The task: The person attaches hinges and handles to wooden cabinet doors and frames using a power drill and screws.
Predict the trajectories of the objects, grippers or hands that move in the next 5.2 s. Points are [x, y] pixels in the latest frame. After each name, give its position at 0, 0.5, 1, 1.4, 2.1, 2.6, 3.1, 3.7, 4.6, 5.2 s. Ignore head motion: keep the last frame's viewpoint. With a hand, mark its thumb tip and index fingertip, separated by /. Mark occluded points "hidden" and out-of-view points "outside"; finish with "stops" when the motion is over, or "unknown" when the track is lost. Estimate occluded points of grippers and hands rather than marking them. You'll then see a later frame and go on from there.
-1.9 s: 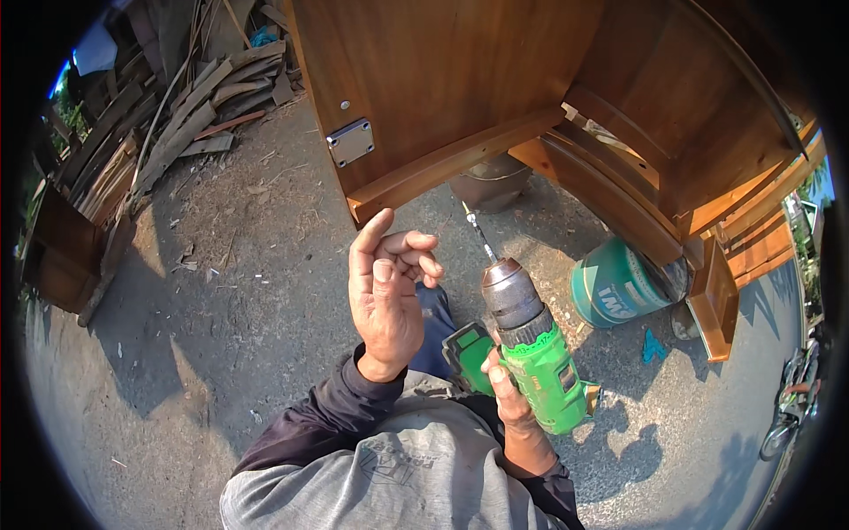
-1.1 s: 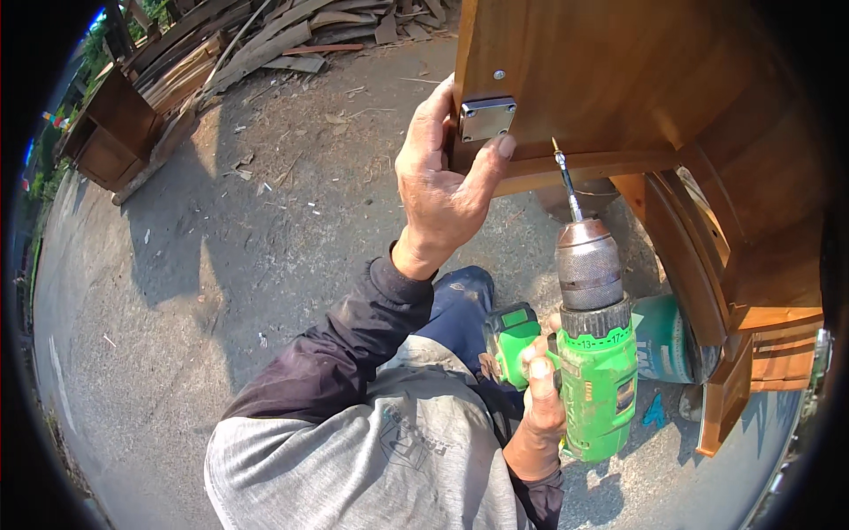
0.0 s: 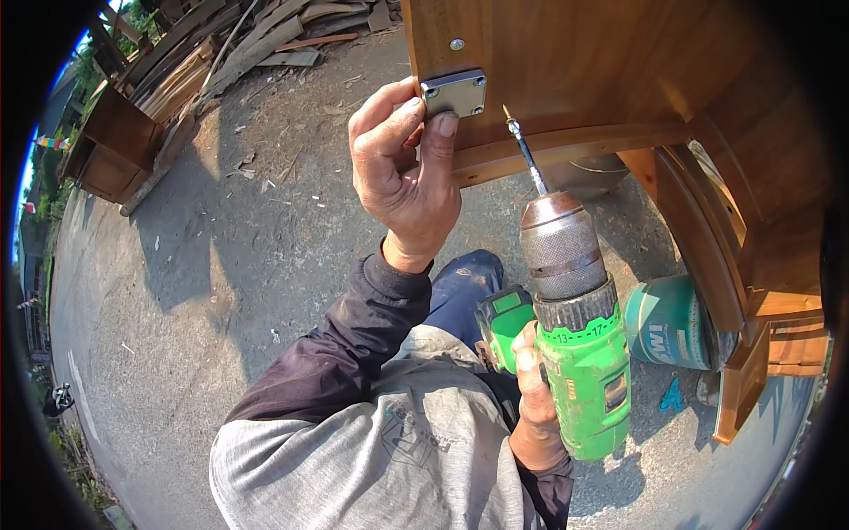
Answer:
green cordless drill: [580, 338] [579, 318] [584, 310] [586, 300] [586, 304] [564, 329] [552, 329] [552, 334] [562, 333] [559, 331]
wooden cabinet door: [550, 60] [548, 61] [552, 57] [550, 58] [537, 55] [544, 68] [544, 72] stops
small brass screw: [507, 113] [490, 92] [488, 87] [487, 88] [492, 88] [470, 92] [463, 90] [461, 95] [468, 96] [458, 101]
left hand: [452, 121]/[419, 108] [441, 107]/[399, 60] [452, 110]/[408, 62] [453, 116]/[407, 67] [453, 111]/[408, 60] [447, 112]/[398, 64] [448, 107]/[386, 64] [436, 127]/[387, 97] [445, 130]/[404, 95] [439, 121]/[359, 67]
right hand: [531, 349]/[532, 333] [530, 332]/[533, 319] [534, 318]/[522, 319] [531, 319]/[536, 309] [541, 327]/[551, 309] [540, 332]/[563, 281] [551, 341]/[597, 279] [551, 341]/[602, 277] [553, 343]/[591, 284] [555, 345]/[585, 283]

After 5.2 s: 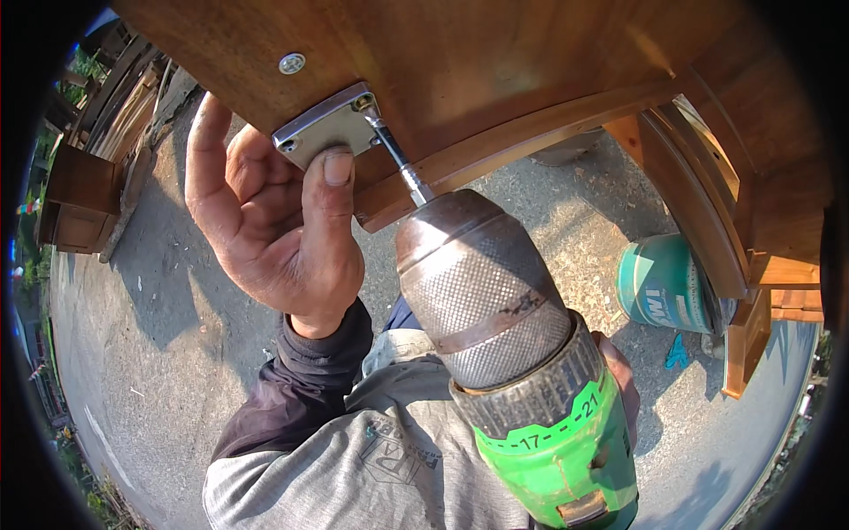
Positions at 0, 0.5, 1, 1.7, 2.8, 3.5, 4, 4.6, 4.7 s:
green cordless drill: [531, 391] [534, 398] [539, 412] [542, 417] [542, 411] [544, 412] [543, 412] [538, 405] [536, 397]
wooden cabinet door: [458, 60] [455, 59] [458, 56] [452, 50] [456, 49] [452, 49] [453, 49] [452, 46] [457, 42]
left hand: [328, 154]/[214, 111] [336, 149]/[265, 97] [338, 150]/[271, 97] [337, 150]/[266, 99] [339, 154]/[270, 101] [340, 156]/[268, 98] [342, 155]/[269, 96] stops
right hand: [528, 399]/[561, 335] [525, 403]/[545, 350] [535, 411]/[570, 348] [552, 388]/[531, 364] [566, 396]/[571, 360] [563, 394]/[553, 360] [561, 399]/[562, 357] [566, 396]/[586, 349] [571, 393]/[596, 343]

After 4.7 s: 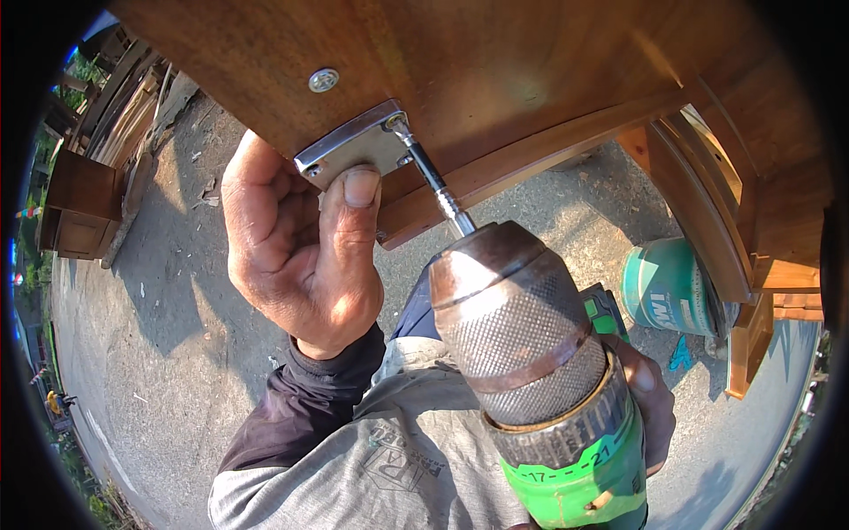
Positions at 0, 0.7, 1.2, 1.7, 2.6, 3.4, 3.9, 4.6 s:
green cordless drill: [553, 413] [569, 404] [639, 414] [651, 377] [579, 420] [587, 341] [580, 334] [578, 343]
wooden cabinet door: [475, 66] [488, 23] outside outside [636, 146] [512, 42] [510, 59] [692, 140]
small brass screw: [394, 125] [414, 135] [414, 135] hidden hidden hidden hidden hidden
left hand: [356, 177]/[276, 115] [379, 175]/[313, 109] [373, 152]/[322, 91] [430, 209]/[378, 112] [545, 370]/[543, 275] [219, 162]/[272, 115] [274, 155]/[255, 129] [490, 248]/[480, 214]
right hand: [585, 407]/[610, 364] [577, 390]/[602, 358] [599, 398]/[658, 367] [624, 371]/[616, 380] [563, 414]/[569, 415] [574, 353]/[598, 339] [567, 345]/[589, 332] [601, 377]/[599, 376]

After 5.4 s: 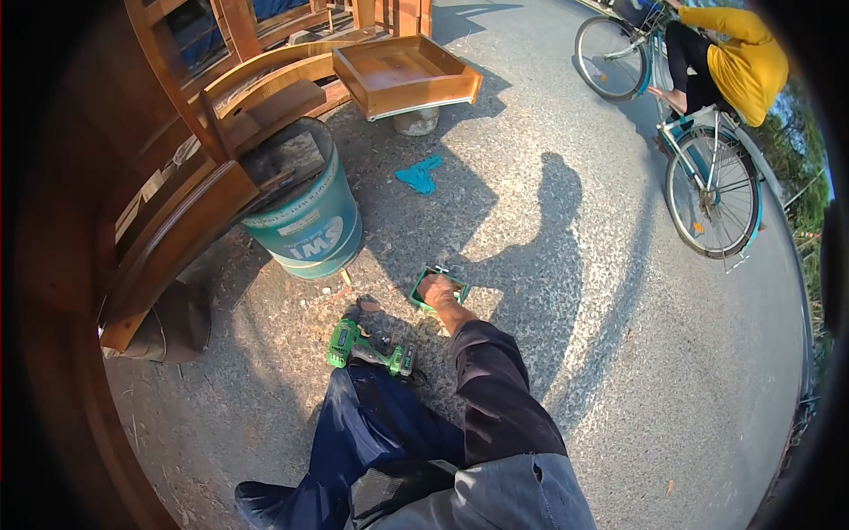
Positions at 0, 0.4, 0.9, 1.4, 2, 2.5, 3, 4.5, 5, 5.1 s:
green cordless drill: [358, 347] [358, 347] [358, 347] [358, 347] [348, 338] [343, 350] [342, 473] [317, 485] [219, 520] [213, 519]
wooden cabinet door: [53, 358] hidden hidden hidden hidden hidden hidden hidden [93, 466] [91, 463]
small brass screw: hidden hidden hidden hidden hidden hidden [238, 453] [187, 491] hidden hidden
left hand: outside outside [290, 483]/[294, 476] [305, 463]/[311, 462] [320, 488]/[319, 487] [295, 475]/[296, 476] [232, 454]/[235, 452] outside unknown
right hand: [429, 291]/[429, 292] [431, 290]/[433, 290] [361, 357]/[363, 352] [309, 464]/[310, 462] [366, 355]/[355, 320] [353, 374]/[336, 334] [338, 478]/[311, 459] [299, 511]/[288, 482] outside outside

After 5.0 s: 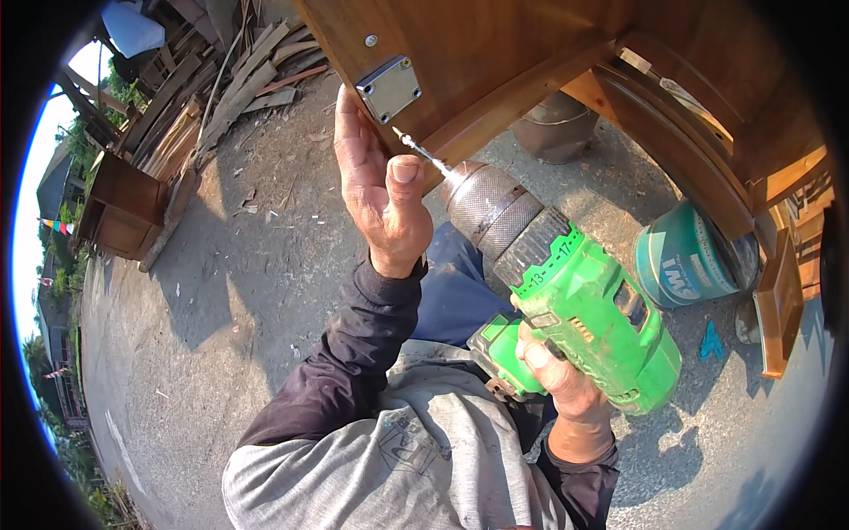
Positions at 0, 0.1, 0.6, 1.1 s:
green cordless drill: [570, 291] [570, 283] [572, 269] [567, 267]
left hand: [410, 163]/[345, 89] [416, 161]/[353, 87] [425, 152]/[359, 90] [423, 153]/[363, 90]
right hand: [526, 356]/[529, 331] [528, 346]/[525, 328] [536, 325]/[525, 321] [535, 322]/[525, 317]

